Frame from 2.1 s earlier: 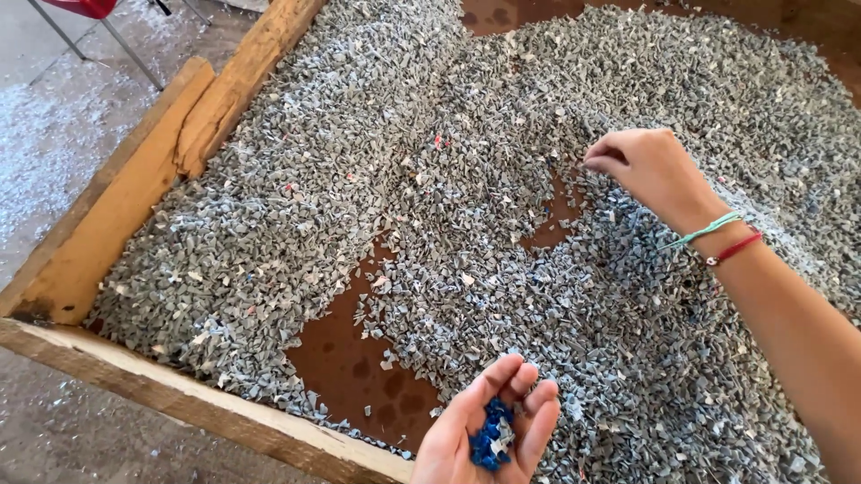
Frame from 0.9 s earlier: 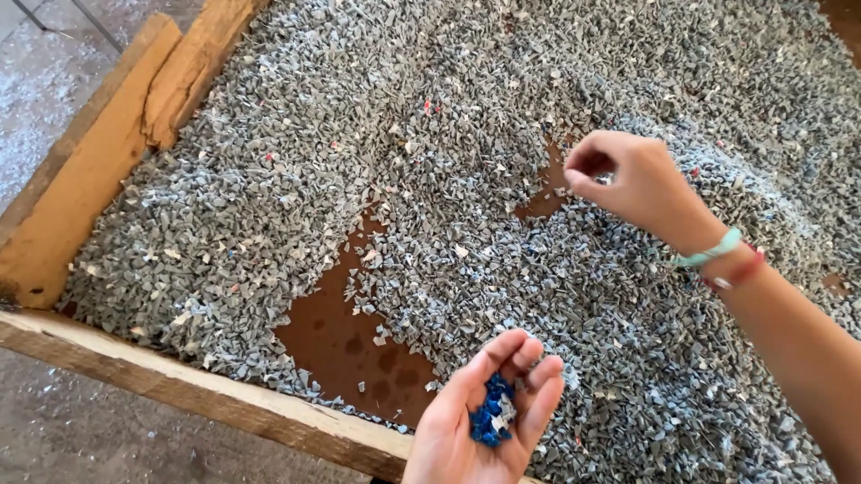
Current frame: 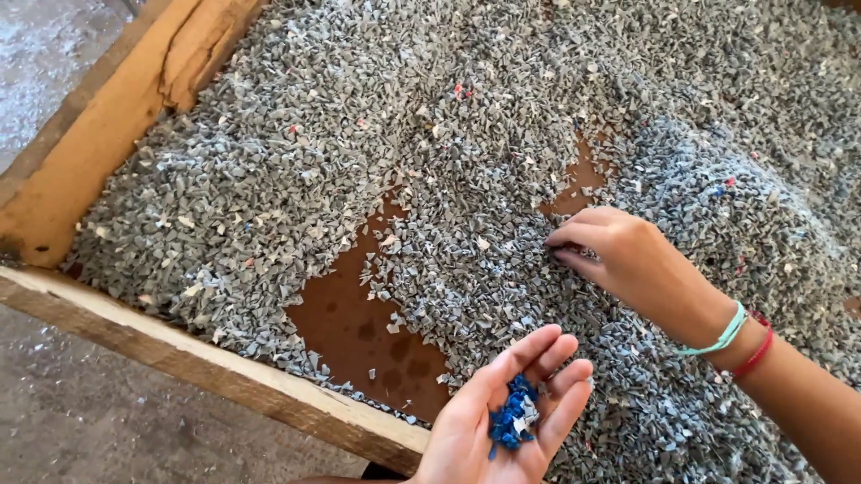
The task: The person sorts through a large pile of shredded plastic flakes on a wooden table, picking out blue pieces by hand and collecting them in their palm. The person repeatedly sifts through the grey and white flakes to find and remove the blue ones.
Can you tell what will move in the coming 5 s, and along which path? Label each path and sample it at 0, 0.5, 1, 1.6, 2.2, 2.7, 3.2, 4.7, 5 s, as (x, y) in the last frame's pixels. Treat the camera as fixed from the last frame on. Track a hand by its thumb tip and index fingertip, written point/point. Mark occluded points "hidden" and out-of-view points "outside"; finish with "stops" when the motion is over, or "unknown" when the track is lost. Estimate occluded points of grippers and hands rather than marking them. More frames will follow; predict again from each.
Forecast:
handful of blue and white plastic flakes: (513, 414) (511, 402) (510, 394) (514, 405) (511, 406) (507, 406) (507, 411) (504, 419) (503, 419)
small blue plastic flake: hidden (585, 246) (600, 294) hidden hidden hidden hidden hidden hidden
left hand: (510, 352)/(553, 334) (501, 340)/(547, 321) (501, 338)/(539, 310) (515, 353)/(550, 330) (509, 340)/(550, 320) (498, 346)/(539, 329) (498, 348)/(541, 336) (563, 418)/(540, 382) (557, 419)/(539, 382)
right hand: (558, 260)/(550, 244) (591, 255)/(588, 246) (616, 315)/(604, 293) outside/(543, 439) (701, 412)/(653, 353) (512, 287)/(516, 204) (624, 380)/(644, 271) (497, 268)/(512, 188) (556, 373)/(552, 291)

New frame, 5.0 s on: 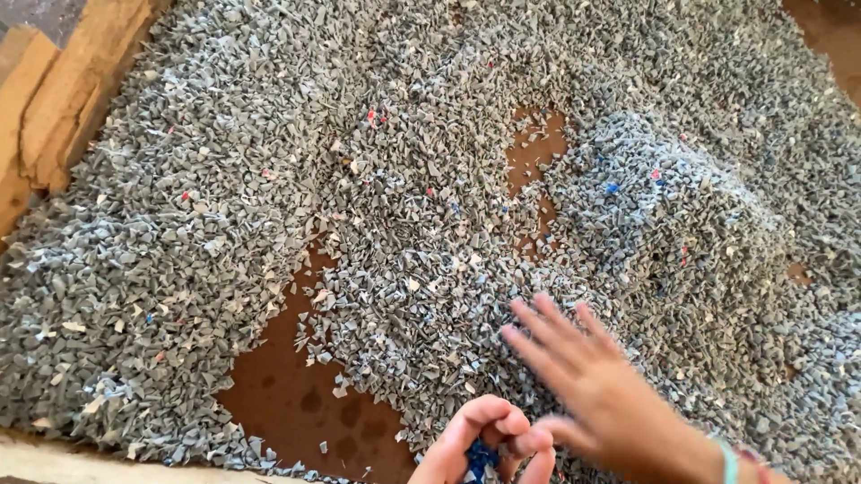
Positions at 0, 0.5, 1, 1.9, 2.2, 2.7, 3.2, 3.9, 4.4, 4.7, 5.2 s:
handful of blue and white plastic flakes: (480, 461) (488, 465) (474, 465) (478, 443) (472, 433) (462, 445) (468, 453) (459, 446) (460, 448) (466, 451) (474, 455)
left hand: (535, 453)/(512, 412) (555, 464)/(524, 413) (462, 403)/(496, 388) (463, 383)/(494, 354) (458, 379)/(489, 343) (447, 382)/(487, 336) (451, 383)/(497, 343) (438, 385)/(482, 338) (437, 386)/(480, 343) (439, 387)/(489, 346) (447, 391)/(495, 350)
right hand: (525, 410)/(506, 326) (610, 207)/(605, 177) (626, 227)/(638, 209) outside (526, 472)/(511, 465) (566, 288)/(560, 296) (518, 222)/(517, 206) outside/(469, 466) (623, 359)/(598, 351) (530, 222)/(530, 210) (518, 216)/(513, 202)

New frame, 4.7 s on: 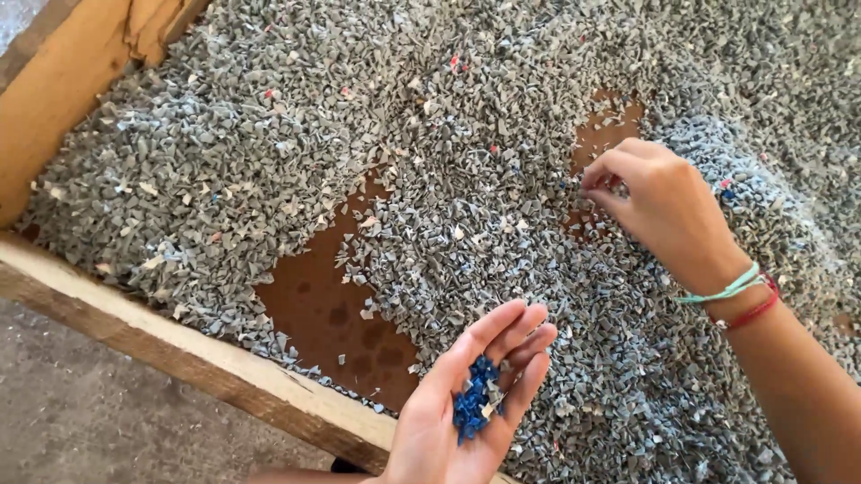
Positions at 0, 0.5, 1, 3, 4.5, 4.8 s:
handful of blue and white plastic flakes: (476, 397) (482, 403) (490, 401) (459, 395) (471, 409) (460, 404)
left hand: (465, 332)/(519, 308) (471, 338)/(524, 314) (487, 335)/(531, 312) (451, 335)/(492, 298) (471, 346)/(516, 312) (460, 341)/(501, 306)
right hand: (586, 203)/(589, 192) (576, 195)/(574, 180) (580, 418)/(566, 406) unknown

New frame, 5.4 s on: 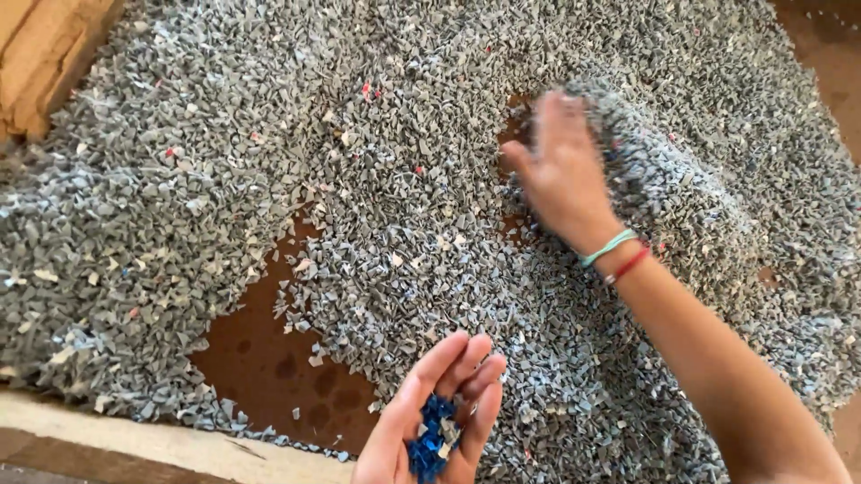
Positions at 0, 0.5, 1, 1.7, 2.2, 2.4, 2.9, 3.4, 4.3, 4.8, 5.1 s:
handful of blue and white plastic flakes: (433, 437) (436, 436) (439, 436) (436, 429) (435, 427) (435, 426) (438, 426) (458, 427) (446, 417) (444, 417) (439, 422)
left hand: (420, 352)/(473, 317) (417, 349)/(469, 316) (414, 359)/(467, 326) (420, 367)/(467, 332) (419, 362)/(465, 330) (418, 360)/(465, 331) (417, 362)/(464, 335) (447, 366)/(491, 338) (421, 355)/(472, 326) (424, 360)/(469, 325) (427, 363)/(461, 331)
right hand: (506, 165)/(549, 112) (553, 232)/(577, 188) (571, 142)/(579, 125) (593, 126)/(593, 123) (593, 136)/(594, 129) (585, 139)/(586, 131) (578, 146)/(580, 134) outside/(477, 463) (544, 163)/(548, 149) (549, 245)/(541, 234) (532, 369)/(497, 339)

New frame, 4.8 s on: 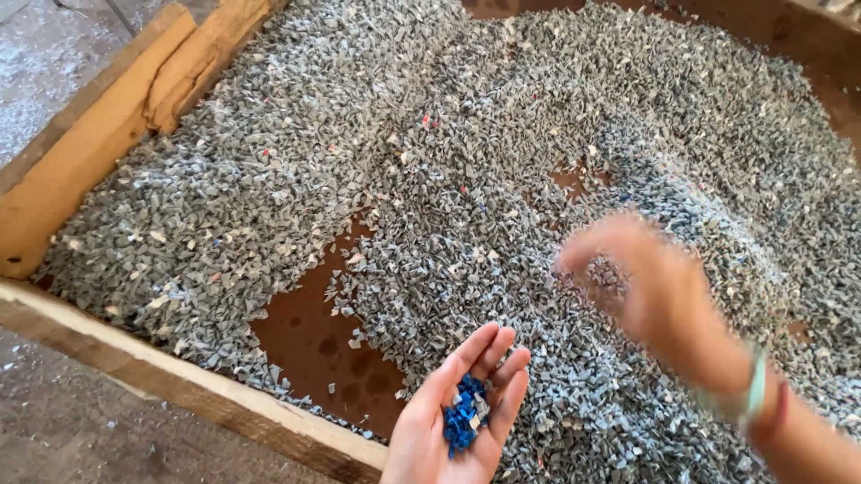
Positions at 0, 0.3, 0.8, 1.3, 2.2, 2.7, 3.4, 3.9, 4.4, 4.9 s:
handful of blue and white plastic flakes: (464, 413) (459, 418) (465, 418) (462, 417) (462, 414) (474, 421) (458, 424) (457, 420) (447, 423) (432, 419)
left hand: (452, 357)/(495, 333) (454, 362)/(487, 338) (456, 360)/(502, 343) (452, 358)/(496, 341) (452, 358)/(493, 340) (481, 389)/(503, 364) (449, 385)/(488, 378) (448, 367)/(483, 356) (441, 361)/(469, 352) (422, 363)/(452, 341)
right hand: (576, 262)/(570, 251) (552, 362)/(523, 331) (628, 208)/(629, 193) (645, 190)/(648, 187) (639, 211)/(643, 221) (524, 374)/(520, 351) (505, 113)/(537, 75) (554, 294)/(562, 223) (720, 388)/(710, 334) (637, 320)/(665, 247)

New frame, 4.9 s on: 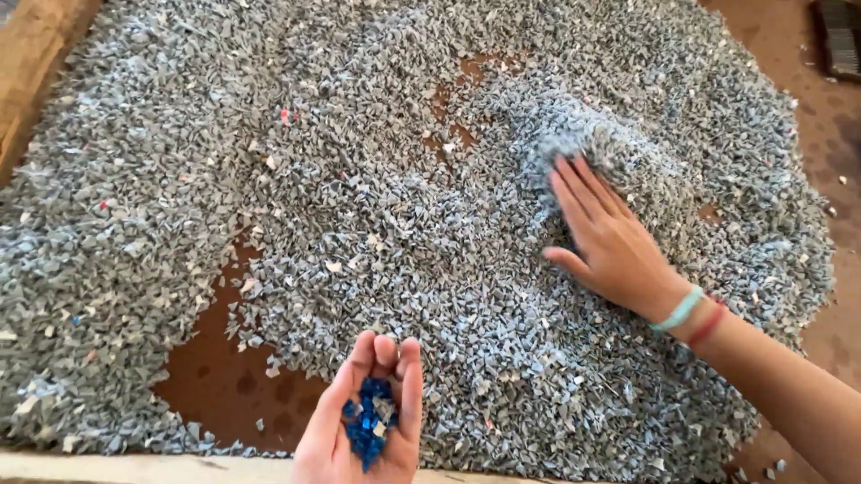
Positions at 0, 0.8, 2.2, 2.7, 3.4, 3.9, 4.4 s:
handful of blue and white plastic flakes: (370, 419) (375, 426) (398, 414) (423, 409) (411, 412) (412, 411) (432, 414)
left hand: (345, 368)/(372, 335) (346, 373)/(378, 347) (380, 349)/(413, 321) (407, 351)/(441, 320) (393, 356)/(430, 323) (391, 358)/(428, 324) (419, 362)/(454, 330)
right hand: (541, 257)/(550, 175) (579, 409)/(555, 341) (540, 325)/(530, 291) (492, 382)/(481, 368) (490, 283)/(484, 264) (496, 275)/(489, 258) outside/(446, 438)

